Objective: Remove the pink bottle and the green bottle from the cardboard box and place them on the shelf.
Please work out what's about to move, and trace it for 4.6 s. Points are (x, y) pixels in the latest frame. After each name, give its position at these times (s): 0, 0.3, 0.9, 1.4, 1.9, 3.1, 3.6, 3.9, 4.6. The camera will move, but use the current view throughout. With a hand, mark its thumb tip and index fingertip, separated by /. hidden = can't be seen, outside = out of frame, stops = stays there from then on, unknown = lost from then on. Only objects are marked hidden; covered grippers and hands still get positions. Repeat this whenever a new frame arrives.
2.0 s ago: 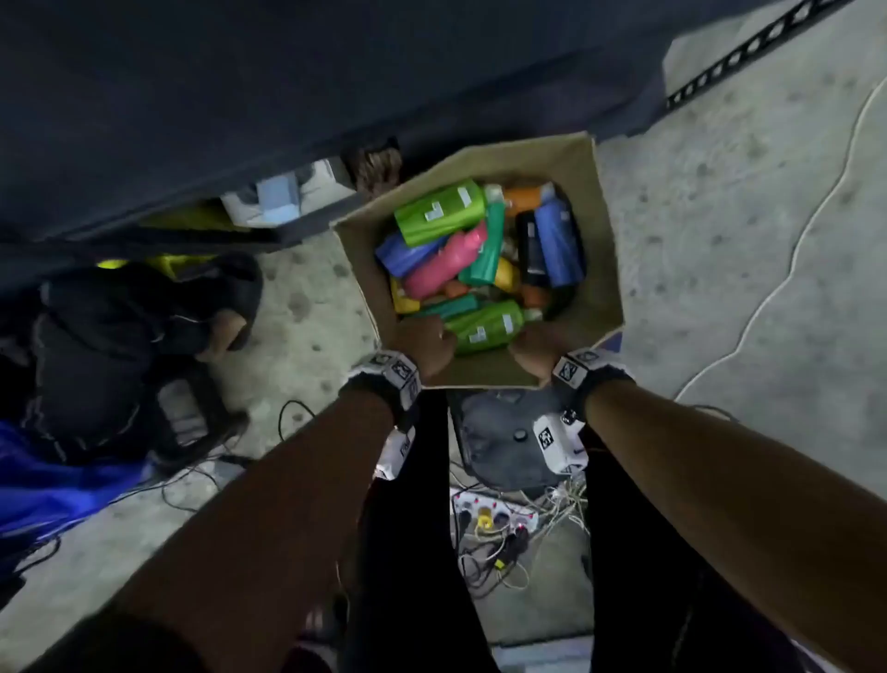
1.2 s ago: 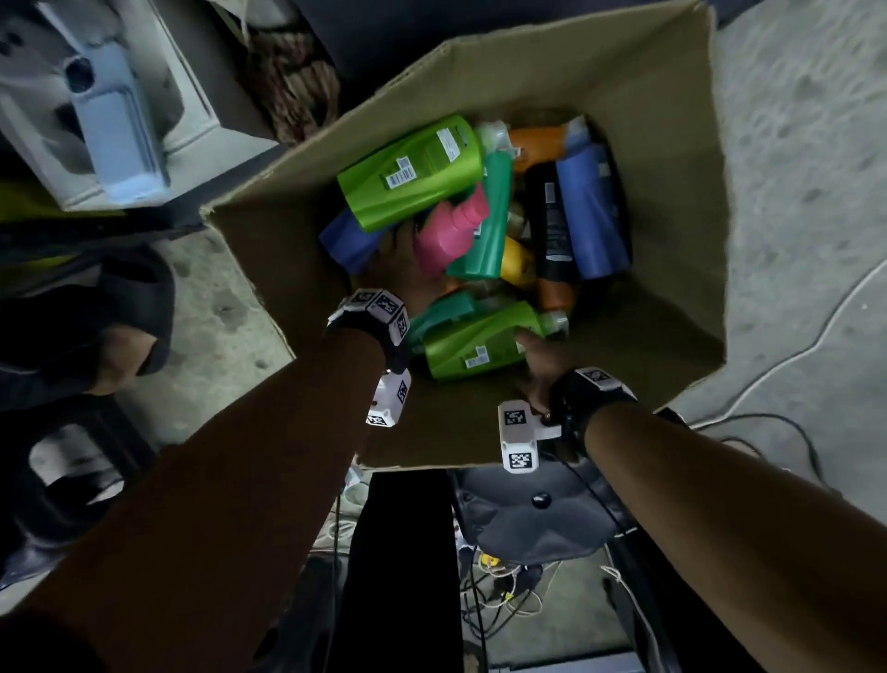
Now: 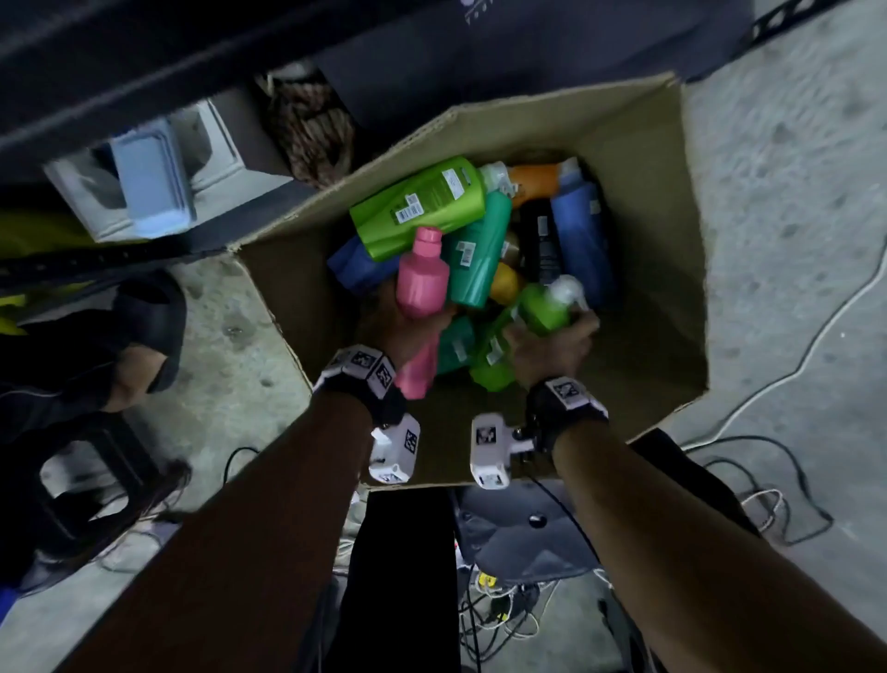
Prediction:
pink pump bottle: (420, 308) (424, 333) (412, 330) (412, 360) (409, 490) hidden hidden hidden hidden
lime green pump bottle: (524, 330) (522, 274) (512, 286) (530, 312) (606, 448) hidden hidden hidden hidden
left hand: (459, 313)/(419, 283) (455, 330)/(408, 294) (442, 326)/(399, 292) (450, 346)/(408, 310) (462, 472)/(402, 397) unknown
right hand: (510, 328)/(570, 314) (498, 285)/(540, 257) (487, 265)/(514, 235) (480, 293)/(513, 221) (528, 425)/(545, 339) unknown

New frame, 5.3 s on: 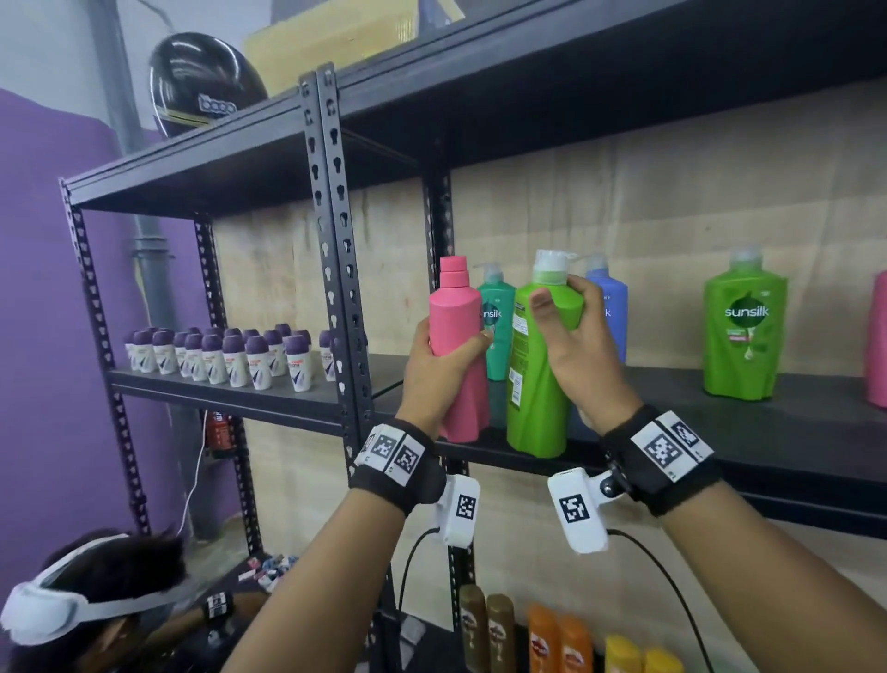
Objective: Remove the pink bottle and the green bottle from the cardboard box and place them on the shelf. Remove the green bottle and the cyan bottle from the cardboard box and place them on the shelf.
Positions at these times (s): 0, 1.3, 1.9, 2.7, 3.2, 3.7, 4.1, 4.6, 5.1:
lime green pump bottle: (542, 361) (514, 341) (513, 349) (513, 349) (513, 349) hidden hidden hidden hidden
left hand: (489, 334)/(458, 319) (482, 326)/(452, 319) (467, 384)/(438, 358) (564, 653)/(559, 666) outside outside outside outside outside
right hand: (540, 289)/(555, 279) (502, 298)/(534, 278) (512, 378)/(523, 343) outside outside outside outside outside outside

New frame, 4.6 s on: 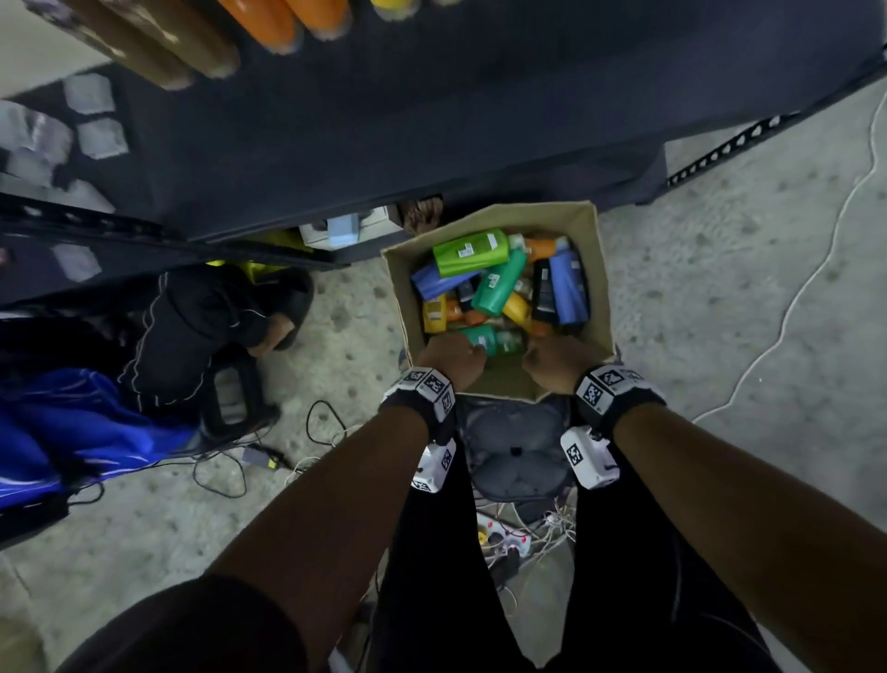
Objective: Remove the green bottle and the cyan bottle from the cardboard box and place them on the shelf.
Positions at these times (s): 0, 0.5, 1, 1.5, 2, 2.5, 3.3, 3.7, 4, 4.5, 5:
lime green pump bottle: (473, 251) (473, 251) (473, 251) (483, 251) (489, 256) (470, 307) (456, 340) (441, 379) (440, 385) (430, 356) (175, 282)
cyan pump bottle: (499, 280) (499, 280) (499, 280) (499, 280) (518, 280) (534, 310) (538, 362) (542, 386) (555, 392) (609, 380) hidden
left hand: (480, 343)/(464, 366) (483, 318)/(474, 327) (468, 246)/(460, 246) (484, 280)/(471, 238) (486, 288)/(465, 248) (489, 308)/(476, 310) (471, 357)/(465, 345) (472, 387)/(442, 367) (473, 395)/(439, 368) (480, 380)/(425, 309) (305, 187)/(216, 26)
right hand: (527, 355)/(532, 364) (532, 325)/(545, 340) (518, 295)/(523, 299) (497, 270)/(506, 275) (508, 274)/(518, 274) (522, 310)/(525, 298) (512, 350)/(539, 338) (505, 372)/(533, 347) (512, 369)/(535, 343) (555, 347)/(600, 291) unknown

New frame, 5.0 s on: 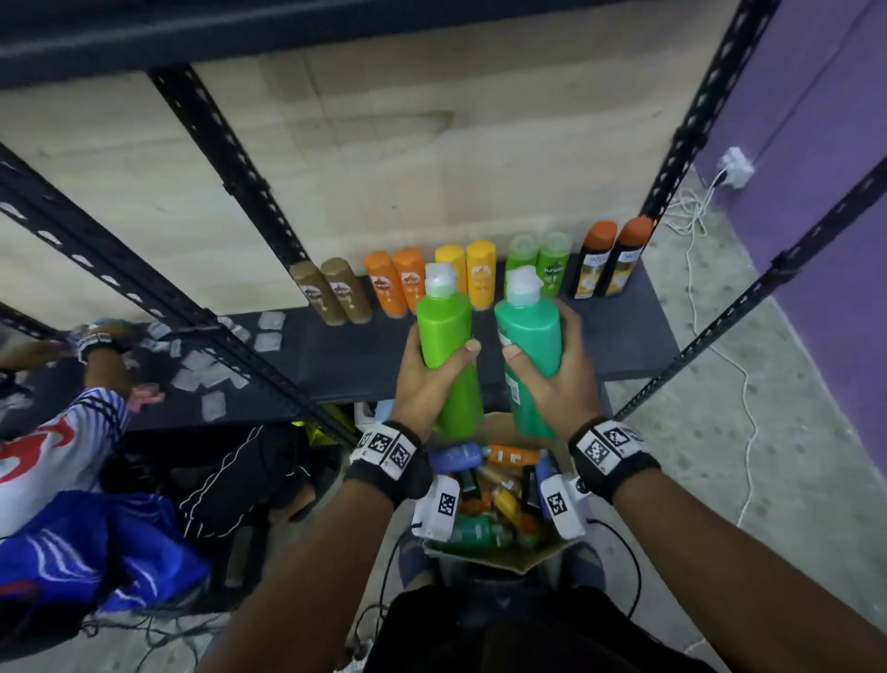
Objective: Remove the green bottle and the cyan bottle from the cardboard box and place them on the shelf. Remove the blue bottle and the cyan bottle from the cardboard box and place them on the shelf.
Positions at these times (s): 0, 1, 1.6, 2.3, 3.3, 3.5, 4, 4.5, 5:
lime green pump bottle: (449, 357) outside outside outside outside outside outside outside hidden
cyan pump bottle: (531, 357) outside outside outside outside outside outside outside hidden

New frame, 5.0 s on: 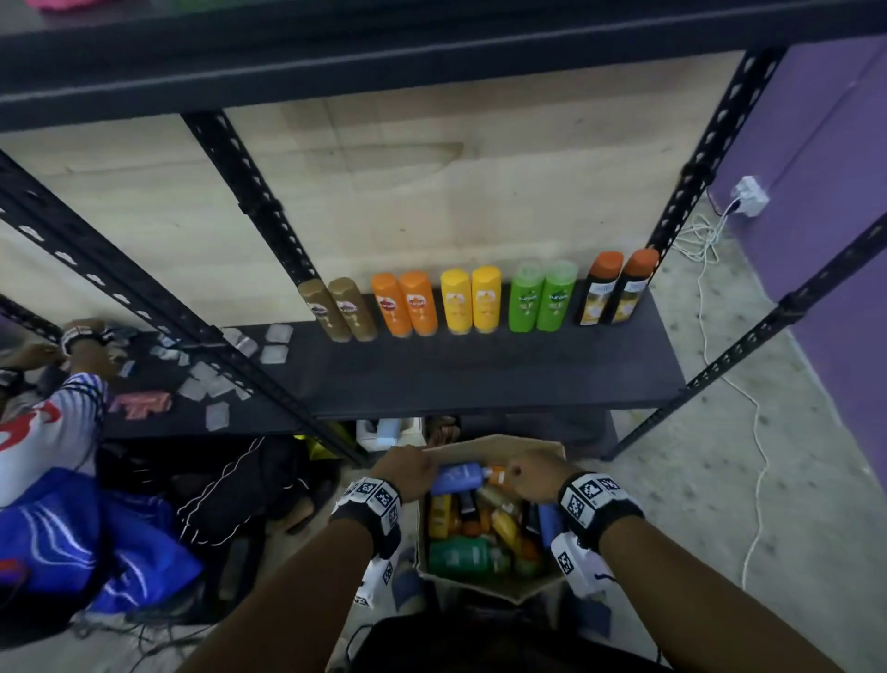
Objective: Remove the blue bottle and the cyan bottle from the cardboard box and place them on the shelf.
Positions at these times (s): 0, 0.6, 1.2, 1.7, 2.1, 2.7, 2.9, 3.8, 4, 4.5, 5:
blue pump bottle: (456, 479) (456, 479) (456, 479) (456, 479) (456, 479) (467, 474) (469, 476) (465, 486) (463, 492) (460, 505) (466, 504)
cyan pump bottle: (460, 556) (460, 556) (460, 556) (460, 556) (460, 556) (460, 556) (460, 556) (478, 557) (478, 548) (488, 515) (515, 514)
left hand: (432, 456)/(419, 471) (436, 536)/(421, 552) (481, 506)/(470, 519) (467, 496)/(454, 497) (457, 497)/(453, 475) (462, 482)/(462, 463) (460, 478)/(461, 464) (466, 509)/(450, 476) (470, 511)/(450, 478) (474, 514)/(456, 500) (480, 509)/(475, 496)
right hand: (510, 475)/(523, 496) (523, 546)/(522, 550) (532, 531)/(531, 527) (522, 524)/(532, 535) (509, 534)/(516, 542) (500, 543)/(505, 555) (483, 549)/(490, 551) (489, 537)/(497, 551) (479, 529)/(486, 539) (487, 499)/(490, 501) (498, 493)/(502, 496)

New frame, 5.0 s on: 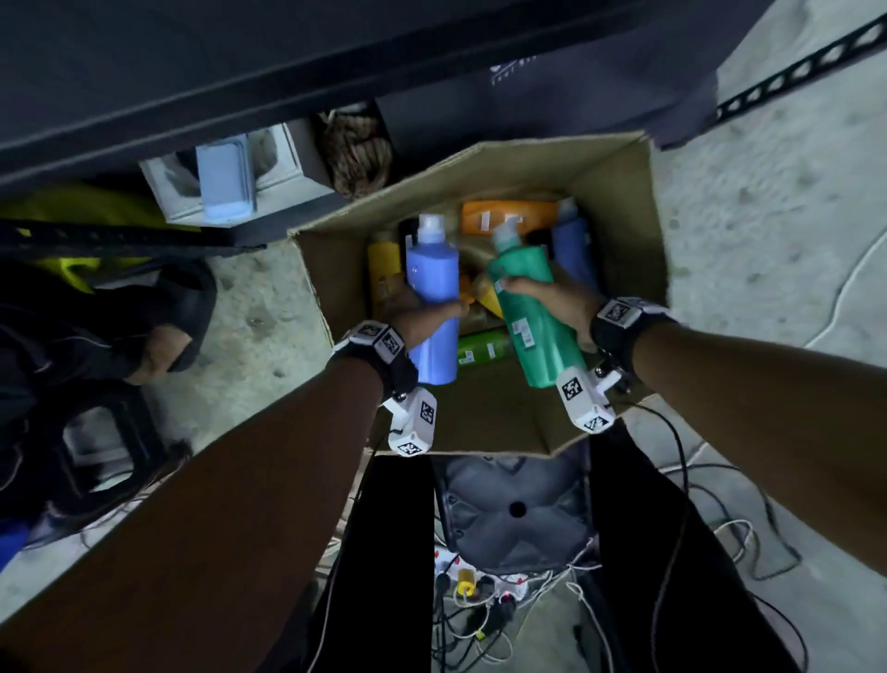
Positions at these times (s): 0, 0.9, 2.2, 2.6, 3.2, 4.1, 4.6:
blue pump bottle: (432, 305) (362, 444) hidden hidden hidden hidden hidden
cyan pump bottle: (535, 311) (625, 485) hidden hidden hidden hidden hidden
left hand: (462, 309)/(447, 289) (408, 432)/(349, 388) unknown
right hand: (497, 282)/(502, 279) (544, 430)/(552, 409) unknown

